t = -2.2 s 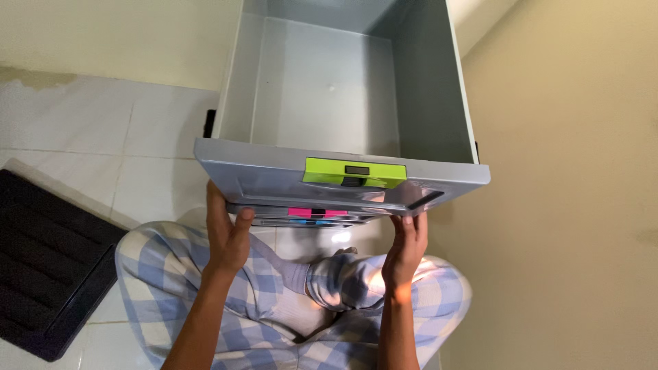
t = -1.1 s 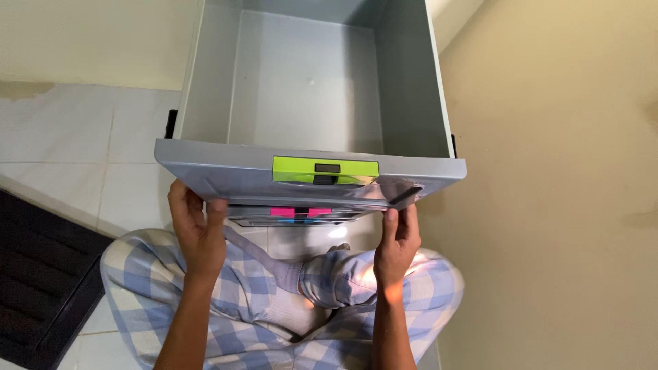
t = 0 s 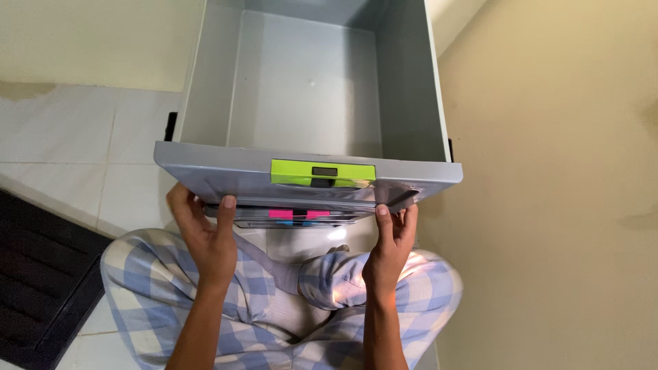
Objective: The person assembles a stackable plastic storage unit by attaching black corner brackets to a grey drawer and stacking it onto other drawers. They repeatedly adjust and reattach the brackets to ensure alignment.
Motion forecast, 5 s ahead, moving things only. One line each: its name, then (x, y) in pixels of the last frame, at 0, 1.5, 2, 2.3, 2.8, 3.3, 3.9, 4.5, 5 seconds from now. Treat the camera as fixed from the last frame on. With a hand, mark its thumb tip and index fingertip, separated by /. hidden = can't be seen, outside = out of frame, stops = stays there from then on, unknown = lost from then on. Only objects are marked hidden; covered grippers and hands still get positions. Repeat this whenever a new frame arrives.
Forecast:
grey plastic drawer unit with green latch: (311, 101) (242, 105) (233, 107) (242, 110) (249, 113) (245, 115) (259, 117) (261, 114) (251, 117)
black plastic corner bracket: (450, 150) (342, 194) (339, 198) (344, 201) (352, 203) (348, 198) (367, 201) (364, 193) (356, 197)
left hand: (234, 198)/(198, 174) (319, 246)/(272, 189) (315, 249)/(263, 189) (328, 255)/(278, 201) (340, 255)/(289, 209) (346, 236)/(342, 185) (342, 239)/(340, 185) (333, 247)/(325, 198) (349, 232)/(344, 191)
right hand: (381, 207)/(391, 189) (325, 209)/(336, 173) (339, 192)/(337, 184) (344, 196)/(339, 187) (347, 198)/(346, 191) (342, 198)/(339, 190) (337, 219)/(350, 194) (339, 223)/(351, 200) (355, 202)/(360, 176)

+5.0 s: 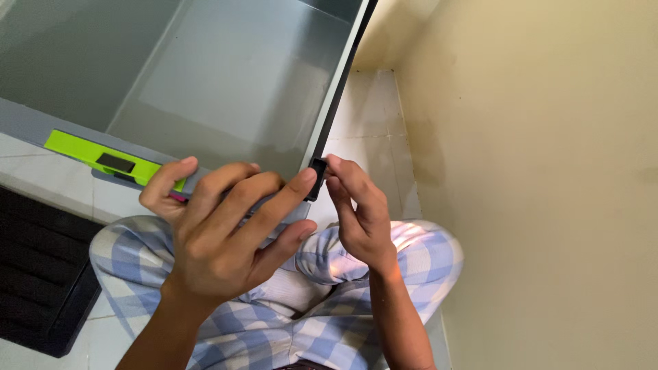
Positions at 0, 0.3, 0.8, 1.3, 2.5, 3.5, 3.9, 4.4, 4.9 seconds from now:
grey plastic drawer unit with green latch: (193, 98) (190, 98) (195, 98) (202, 100) (204, 103) (207, 100) (221, 96) (303, 83) (336, 79)
black plastic corner bracket: (315, 179) (303, 181) (295, 183) (298, 189) (326, 185) (337, 177) stops
left hand: (316, 218)/(306, 172) (311, 230)/(283, 180) (321, 248)/(296, 180) (328, 247)/(306, 184) (321, 239)/(296, 187) (164, 191)/(32, 169) (152, 176)/(110, 138) (223, 198)/(201, 174) (277, 219)/(250, 186)
right hand: (333, 184)/(333, 154) (307, 215)/(327, 163) (317, 217)/(328, 161) (325, 205)/(335, 165) (334, 212)/(347, 171) (283, 227)/(297, 217) (299, 222)/(311, 204) (362, 198)/(384, 175) (356, 207)/(407, 175)

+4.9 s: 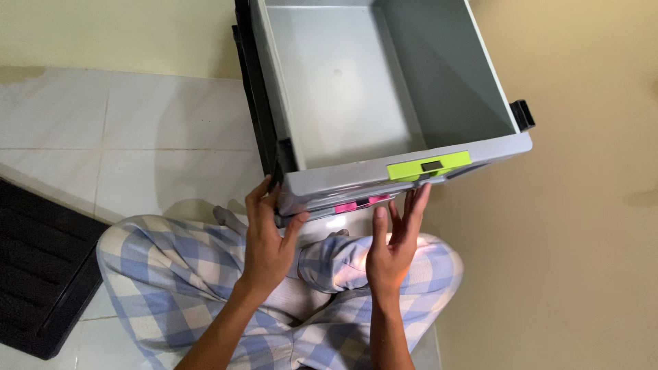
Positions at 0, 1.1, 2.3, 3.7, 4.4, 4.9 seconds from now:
grey plastic drawer unit with green latch: (372, 95) (383, 106) (379, 110) (379, 108) (346, 99) (328, 103)
black plastic corner bracket: (286, 157) (352, 190) (347, 199) (344, 196) (236, 157) (200, 155)
left hand: (305, 216)/(280, 185) (371, 194)/(359, 175) (354, 195)/(335, 184) (365, 241)/(325, 180) (268, 209)/(228, 146) (229, 209)/(203, 154)
right hand: (381, 209)/(428, 184) (355, 221)/(401, 192) (340, 234)/(381, 206) (454, 194)/(503, 172) (427, 191)/(452, 170) (407, 218)/(427, 196)

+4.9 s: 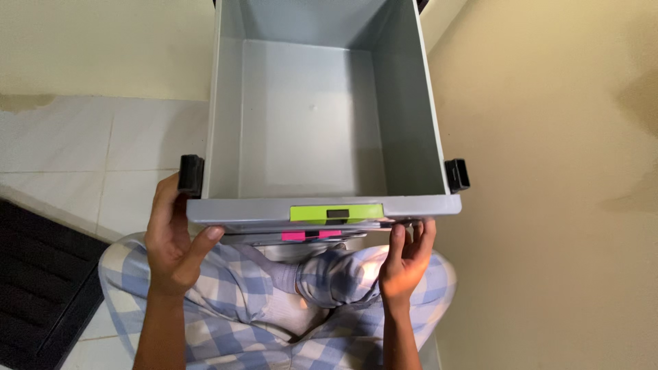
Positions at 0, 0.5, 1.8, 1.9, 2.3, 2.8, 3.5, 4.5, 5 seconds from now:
grey plastic drawer unit with green latch: (319, 118) (318, 115) (318, 95) (318, 95) (318, 95) (317, 104) (317, 101) (324, 94) (318, 105)
black plastic corner bracket: (191, 176) (196, 146) stops
left hand: (222, 225)/(196, 172) (249, 223)/(210, 181) (202, 188)/(177, 147) (154, 147)/(153, 113) outside outside outside (230, 179)/(195, 124) (238, 205)/(187, 139)
right hand: (398, 228)/(418, 206) (400, 228)/(418, 205) (463, 201)/(455, 172) (486, 191)/(459, 166) (467, 35)/(455, 21) outside outside (442, 194)/(472, 154) (420, 205)/(427, 171)

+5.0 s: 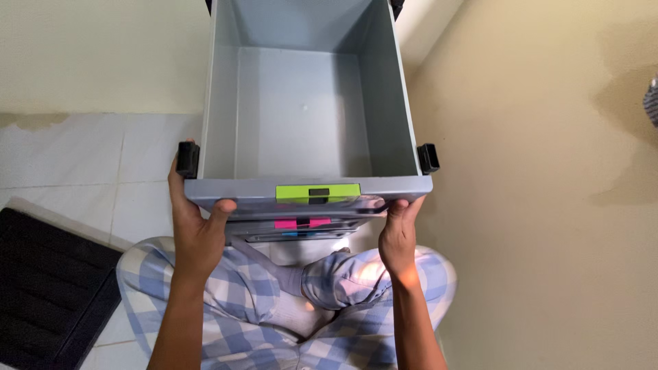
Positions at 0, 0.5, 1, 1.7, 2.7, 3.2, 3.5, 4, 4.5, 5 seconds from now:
grey plastic drawer unit with green latch: (305, 113) (305, 106) (305, 106) (308, 104) (318, 102) (303, 103) (304, 100) (302, 100) (300, 97) (297, 95)
black plastic corner bracket: (188, 159) (188, 159) (188, 159) (188, 159) (188, 159) (188, 159) (188, 159) (188, 159) (188, 159) (182, 142)
left hand: (232, 204)/(188, 147) (196, 209)/(207, 174) (176, 200)/(204, 169) (186, 187)/(205, 156) (253, 231)/(221, 200) (283, 191)/(263, 157) (291, 181)/(271, 141) (291, 187)/(268, 153) (264, 186)/(247, 154) (213, 184)/(180, 131)
right hand: (403, 203)/(412, 172) (396, 197)/(409, 174) (403, 200)/(390, 175) (404, 190)/(393, 165) (298, 225)/(333, 197) (339, 187)/(353, 160) (326, 168)/(324, 146) (324, 171)/(323, 159) (370, 183)/(374, 163) (295, 187)/(289, 170)

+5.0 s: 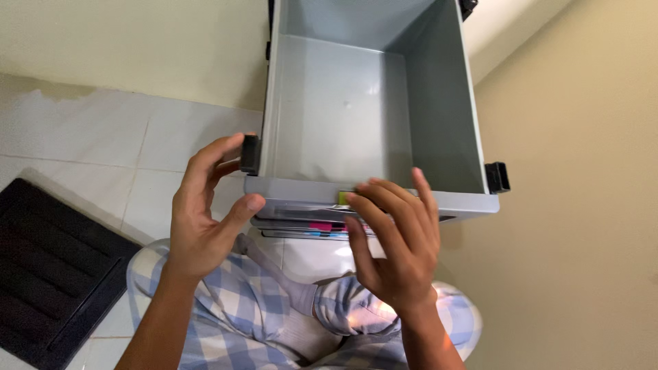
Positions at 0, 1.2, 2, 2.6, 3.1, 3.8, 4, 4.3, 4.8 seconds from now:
grey plastic drawer unit with green latch: (365, 113) (375, 103) (368, 109) (355, 113) (349, 111) (372, 113) (366, 113) (359, 111) (385, 114)
black plastic corner bracket: (497, 178) (497, 178) (483, 184) (460, 188) (454, 187) (473, 193) (458, 194) (447, 195) (494, 201)
black plastic corner bracket: (251, 154) (271, 146) stops
left hand: (263, 198)/(237, 137) (274, 209)/(247, 148) (382, 207)/(337, 184) (417, 230)/(398, 188) (416, 226)/(399, 186) (398, 230)/(377, 191) (400, 230)/(378, 192) (402, 231)/(380, 192) (415, 236)/(391, 196)
right hand: (352, 213)/(351, 195) (325, 181)/(324, 161) (490, 196)/(476, 174) (449, 209)/(450, 184) (439, 222)/(439, 196) (460, 209)/(459, 176) (447, 212)/(449, 183) (435, 225)/(436, 197) (485, 208)/(482, 179)

